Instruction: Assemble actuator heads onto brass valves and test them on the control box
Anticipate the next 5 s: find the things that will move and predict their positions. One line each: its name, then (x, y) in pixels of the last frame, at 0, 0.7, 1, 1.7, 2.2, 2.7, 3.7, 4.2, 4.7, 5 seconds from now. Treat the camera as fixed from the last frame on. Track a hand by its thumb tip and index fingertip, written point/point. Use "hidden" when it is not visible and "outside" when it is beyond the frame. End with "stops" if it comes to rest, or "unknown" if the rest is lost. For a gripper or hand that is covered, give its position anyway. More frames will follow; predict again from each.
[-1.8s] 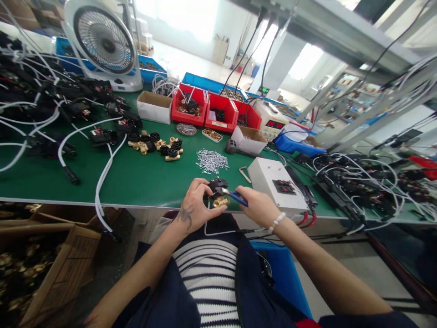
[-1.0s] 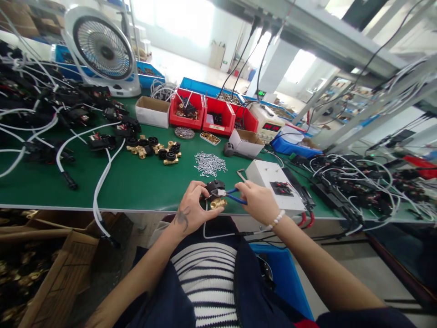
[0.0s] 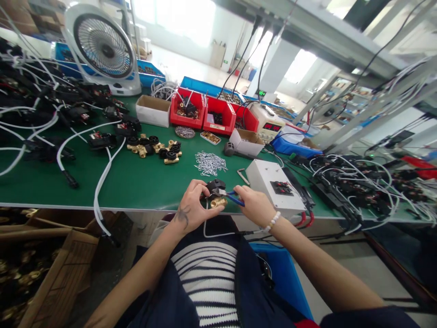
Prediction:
black actuator head with brass valve: (216, 193) (216, 193) (217, 194) (215, 194) (233, 203) (231, 203) (227, 201) (226, 200) (220, 194) (220, 194)
blue-handled cutting pliers: (231, 196) (232, 196) (233, 194) (236, 185) (275, 185) (260, 186) (253, 185) (249, 186) (248, 196) (263, 188)
left hand: (221, 206)/(209, 198) (221, 207)/(209, 198) (221, 207)/(209, 199) (221, 207)/(209, 193) (242, 226)/(229, 208) (237, 220)/(227, 208) (232, 214)/(224, 206) (232, 213)/(225, 205) (225, 207)/(214, 200) (225, 207)/(214, 200)
right hand: (244, 194)/(237, 191) (245, 196)/(237, 192) (245, 192)/(237, 187) (234, 191)/(238, 189) (245, 207)/(245, 186) (234, 207)/(236, 185) (227, 201)/(230, 183) (224, 200)/(229, 185) (252, 197)/(244, 192) (255, 192)/(249, 186)

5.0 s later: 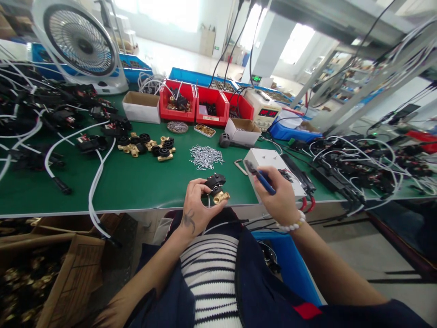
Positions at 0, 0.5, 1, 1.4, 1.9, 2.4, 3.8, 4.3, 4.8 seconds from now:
black actuator head with brass valve: (216, 188) (216, 188) (217, 188) (217, 188) (218, 189) (227, 189) (254, 206) (274, 218) (268, 216)
blue-handled cutting pliers: (259, 178) (235, 192) (245, 180) (250, 175) (231, 196) hidden hidden (242, 185) (242, 185)
left hand: (223, 200)/(210, 194) (222, 200)/(210, 195) (223, 201)/(211, 195) (223, 201)/(210, 194) (223, 201)/(212, 194) (239, 211)/(225, 193) (243, 185)/(255, 191) (266, 197)/(269, 200) (261, 196)/(263, 199)
right hand: (251, 182)/(245, 177) (246, 190)/(239, 186) (248, 184)/(240, 180) (248, 183)/(240, 177) (237, 195)/(233, 191) (235, 182)/(232, 166) (262, 156)/(260, 152) (260, 154)/(258, 155) (262, 152)/(260, 155)

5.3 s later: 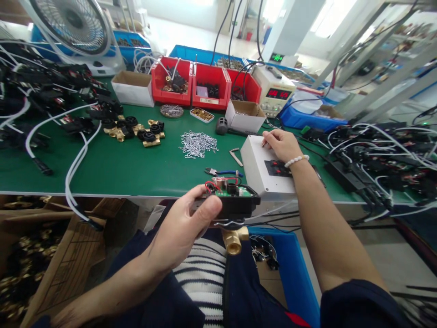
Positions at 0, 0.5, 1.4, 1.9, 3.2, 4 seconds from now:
black actuator head with brass valve: (231, 209) (227, 209) (223, 199) (222, 195) (218, 199) (217, 196)
left hand: (222, 194)/(230, 187) (244, 232)/(226, 188) (209, 181)/(226, 183) (206, 179)/(217, 174) (202, 178)/(222, 195) (192, 180)/(218, 183)

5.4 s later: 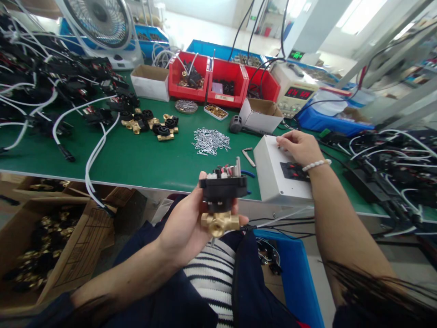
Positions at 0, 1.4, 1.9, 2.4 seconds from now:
black actuator head with brass valve: (223, 198) (239, 198) (242, 206) (242, 206)
left hand: (215, 181)/(235, 186) (241, 197)/(227, 171) (235, 184)/(235, 184) (229, 180)/(237, 179)
right hand: (275, 139)/(277, 143) (278, 136)/(279, 143) (277, 137)/(278, 143) (330, 134)/(330, 133)

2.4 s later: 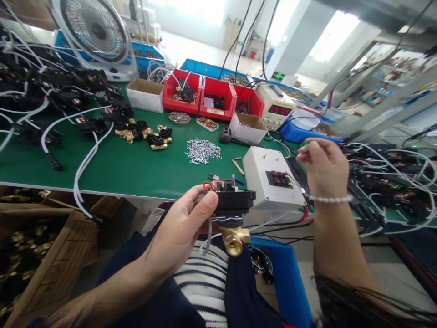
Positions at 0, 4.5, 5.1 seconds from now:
black actuator head with brass valve: (231, 210) (268, 280) hidden
white test cable with black connector: hidden (308, 224) (288, 216)
left hand: (219, 186)/(227, 186) (256, 252)/(247, 240) (164, 175)/(166, 175)
right hand: (304, 147)/(304, 146) (269, 252)/(267, 251) (246, 213)/(251, 213)

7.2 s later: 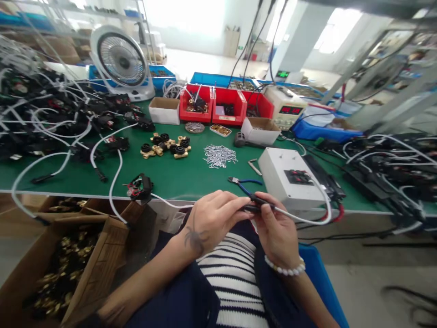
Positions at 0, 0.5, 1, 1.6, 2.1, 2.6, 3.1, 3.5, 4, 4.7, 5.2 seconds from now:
black actuator head with white cable: (140, 189) (153, 188) (155, 189) (153, 188) (143, 186) (150, 181) (226, 200) (244, 220) (248, 227) stops
white test cable with black connector: (311, 221) (350, 224) (357, 217) (362, 210) (321, 217) (293, 224) (297, 219) hidden hidden hidden hidden
left hand: (249, 213)/(249, 200) (244, 215)/(246, 208) (246, 218)/(255, 218) (243, 221)/(257, 220) (247, 212)/(243, 195) (162, 183)/(157, 180) (231, 214)/(224, 182) (248, 248)/(245, 194) (250, 258)/(250, 197) (251, 265)/(252, 199) (254, 269)/(253, 198)
right hand: (264, 203)/(257, 195) (292, 217)/(280, 209) (295, 213)/(278, 209) (288, 213)/(274, 212) (281, 208)/(266, 209) (251, 238)/(259, 256) (290, 147)/(285, 150) (285, 144)/(279, 157) stops

